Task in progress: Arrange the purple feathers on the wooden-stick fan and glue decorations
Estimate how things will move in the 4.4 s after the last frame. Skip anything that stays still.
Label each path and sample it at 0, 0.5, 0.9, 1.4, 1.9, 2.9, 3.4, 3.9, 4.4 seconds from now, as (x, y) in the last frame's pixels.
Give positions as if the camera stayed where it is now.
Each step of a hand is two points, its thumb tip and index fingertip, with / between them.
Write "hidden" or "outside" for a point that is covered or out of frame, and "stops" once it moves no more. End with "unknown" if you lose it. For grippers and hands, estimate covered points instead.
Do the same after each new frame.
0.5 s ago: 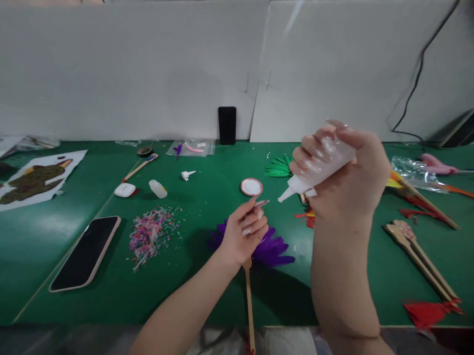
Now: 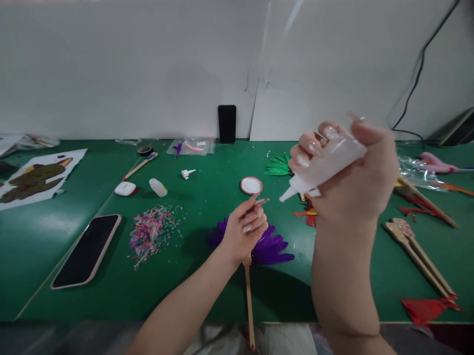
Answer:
translucent glue bottle with white nozzle: (324, 166) (316, 165) (316, 169) (323, 175) (325, 180) (326, 185) (324, 186) (321, 185) (318, 184)
pink tweezers: (256, 204) (256, 203) (256, 204) (262, 209) stops
left hand: (256, 198)/(256, 213) (256, 198)/(256, 212) (256, 198)/(256, 214) (263, 204)/(264, 219) stops
right hand: (356, 121)/(345, 141) (346, 120)/(332, 126) (346, 105)/(328, 138) (412, 99)/(353, 158) (367, 102)/(356, 156) (409, 119)/(378, 156) (420, 110)/(373, 159) (369, 127)/(369, 155) (365, 138)/(358, 153)

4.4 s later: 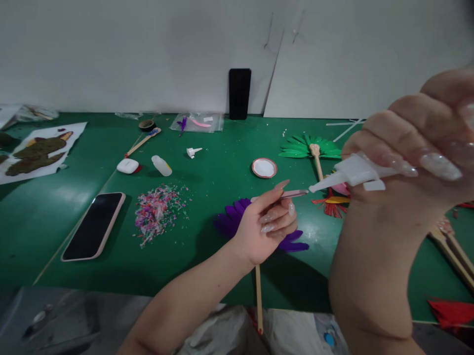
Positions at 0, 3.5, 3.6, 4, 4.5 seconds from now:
translucent glue bottle with white nozzle: (374, 166) hidden (460, 120) (452, 151) (412, 185)
pink tweezers: (283, 195) (248, 179) (246, 178) (238, 175) (232, 176)
left hand: (282, 187)/(287, 207) (255, 168)/(258, 183) (253, 166)/(255, 181) (248, 163)/(247, 179) (244, 163)/(244, 178)

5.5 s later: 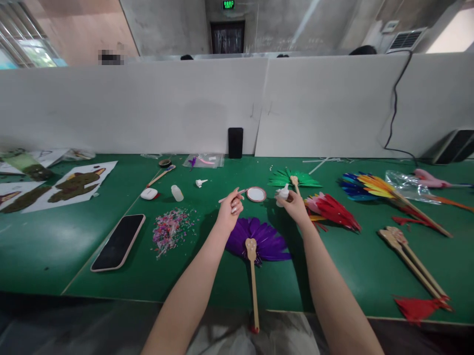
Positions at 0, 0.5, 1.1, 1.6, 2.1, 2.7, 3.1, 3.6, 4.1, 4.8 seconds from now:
pink tweezers: (232, 196) (232, 194) (231, 195) (231, 195) (229, 199) (216, 235) (216, 237) (219, 236) stops
left hand: (240, 187)/(239, 198) (238, 186)/(239, 196) (238, 186)/(238, 196) (238, 186)/(239, 197) (240, 194)/(239, 207) (229, 233)/(223, 248) (228, 232)/(223, 249) (229, 230)/(223, 249) stops
right hand: (280, 191)/(279, 187) (278, 192)/(294, 173) (278, 189)/(263, 199) (281, 183)/(255, 197) (284, 182)/(271, 202) (259, 243)/(247, 240) (253, 247)/(242, 243) stops

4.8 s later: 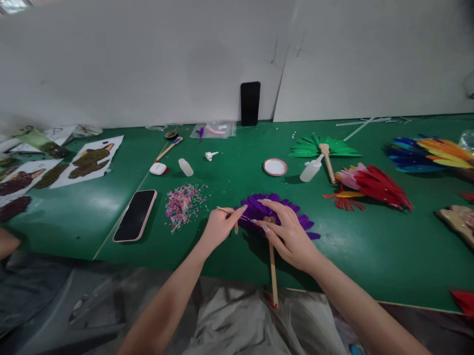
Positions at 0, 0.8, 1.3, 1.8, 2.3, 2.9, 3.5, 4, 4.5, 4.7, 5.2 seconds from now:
pink tweezers: (233, 213) (232, 212) (232, 212) (227, 210) (219, 206) (251, 165) (272, 119) (281, 119) (282, 120) (278, 117) (270, 114)
left hand: (245, 207)/(236, 230) (245, 207)/(235, 230) (245, 207)/(236, 229) (239, 203)/(231, 227) (229, 197)/(226, 219) (270, 149)/(260, 182) (291, 100)/(280, 143) (302, 92)/(282, 149) (306, 96)/(287, 147) (295, 95)/(286, 141) (287, 92)/(284, 139)
right hand: (268, 229)/(254, 223) (264, 237)/(262, 240) (260, 239)/(258, 238) (264, 236)/(262, 238) (271, 227)/(266, 230) (283, 172)/(281, 169) (298, 135)/(304, 145) (308, 154)/(309, 150) (313, 152)/(309, 161) (323, 144)/(306, 147) (331, 128)/(323, 153)

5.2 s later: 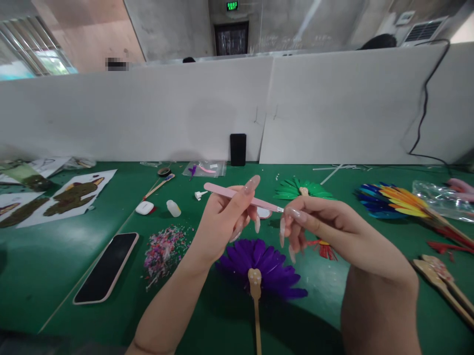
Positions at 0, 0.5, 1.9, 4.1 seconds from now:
pink tweezers: (243, 198) (240, 201) (229, 199) (160, 200)
left hand: (254, 185)/(255, 218) (255, 186)/(255, 223) (246, 185)/(245, 219) (165, 181)/(185, 211)
right hand: (290, 214)/(287, 232) (288, 214)/(277, 222) (298, 189)/(293, 224) unknown

